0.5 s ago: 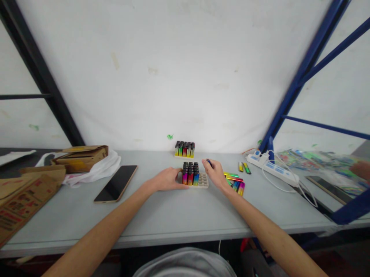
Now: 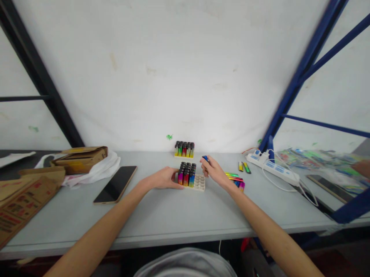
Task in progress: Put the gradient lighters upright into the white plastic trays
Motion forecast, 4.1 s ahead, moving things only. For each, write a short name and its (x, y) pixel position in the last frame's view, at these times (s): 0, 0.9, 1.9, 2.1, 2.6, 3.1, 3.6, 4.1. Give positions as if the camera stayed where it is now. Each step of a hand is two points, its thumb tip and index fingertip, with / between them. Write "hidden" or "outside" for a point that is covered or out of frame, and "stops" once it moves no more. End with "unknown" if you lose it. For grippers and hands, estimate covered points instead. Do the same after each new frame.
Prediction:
blue-gold gradient lighter: (206, 163) (198, 170) stops
green-gold gradient lighter: (231, 175) (231, 175) (222, 161) (218, 158) (212, 159) (212, 163) (212, 164) (206, 164)
right hand: (201, 161)/(201, 164) (197, 171)/(198, 173) (223, 163)/(223, 162) (217, 157)/(217, 159) (208, 155)/(211, 164) (206, 161)/(211, 169) (206, 162)/(210, 170) (203, 163)/(203, 168)

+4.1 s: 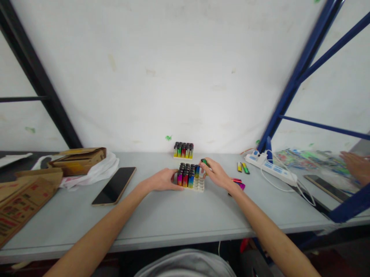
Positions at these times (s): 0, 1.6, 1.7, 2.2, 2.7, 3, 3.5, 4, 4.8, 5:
green-gold gradient lighter: (205, 165) (197, 173) (197, 173) (197, 173) (197, 173) (197, 173) (197, 173) (197, 173) hidden hidden
copper-gold gradient lighter: (239, 167) (235, 166) (232, 165) (219, 157) (211, 161) (209, 165) (209, 166) (208, 164) (198, 174) (197, 175)
right hand: (202, 164)/(202, 169) (235, 166)/(236, 163) (232, 166)/(233, 165) (219, 157)/(219, 152) (210, 153)/(210, 165) (207, 159)/(210, 170) (207, 159)/(210, 170) (209, 155)/(201, 162) (198, 173)/(197, 170) (198, 172)/(197, 169)

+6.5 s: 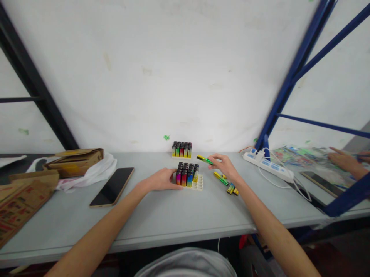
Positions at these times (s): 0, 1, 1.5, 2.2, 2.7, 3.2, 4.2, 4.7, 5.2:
green-gold gradient lighter: (205, 160) (213, 159) (210, 163) (206, 167) (199, 176) (197, 178) stops
green-gold gradient lighter: (221, 178) (221, 178) hidden hidden hidden hidden (215, 167) (210, 162) (209, 162)
right hand: (209, 158)/(209, 161) (208, 155)/(209, 162) (204, 161)/(208, 170) (203, 162)/(201, 168) (199, 175)/(202, 179) (194, 180)/(201, 180) (211, 166)/(212, 168) (205, 162)/(209, 166) (206, 156)/(209, 167)

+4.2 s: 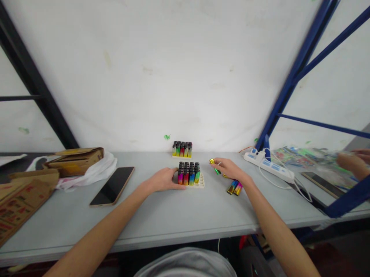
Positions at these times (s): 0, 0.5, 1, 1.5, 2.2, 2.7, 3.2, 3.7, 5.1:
green-gold gradient lighter: (215, 167) (210, 162) (209, 162) (210, 164) (205, 172) (201, 177) (198, 179) stops
red-gold gradient lighter: (236, 178) (236, 178) (236, 178) (236, 178) (236, 178) (236, 178) (236, 178) (228, 174) (214, 162)
right hand: (212, 165)/(212, 168) (206, 161)/(210, 165) (206, 156)/(210, 166) (204, 161)/(209, 171) unknown

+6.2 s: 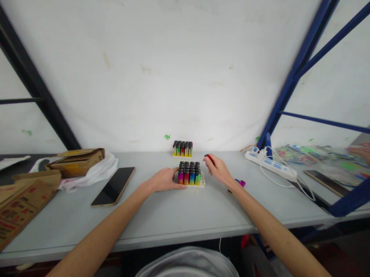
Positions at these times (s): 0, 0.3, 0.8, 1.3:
red-gold gradient lighter: (209, 160) (207, 166) (203, 167) (202, 168)
right hand: (205, 159)/(204, 164) (204, 161)/(206, 168) (201, 167)/(203, 170) (225, 169)/(224, 167)

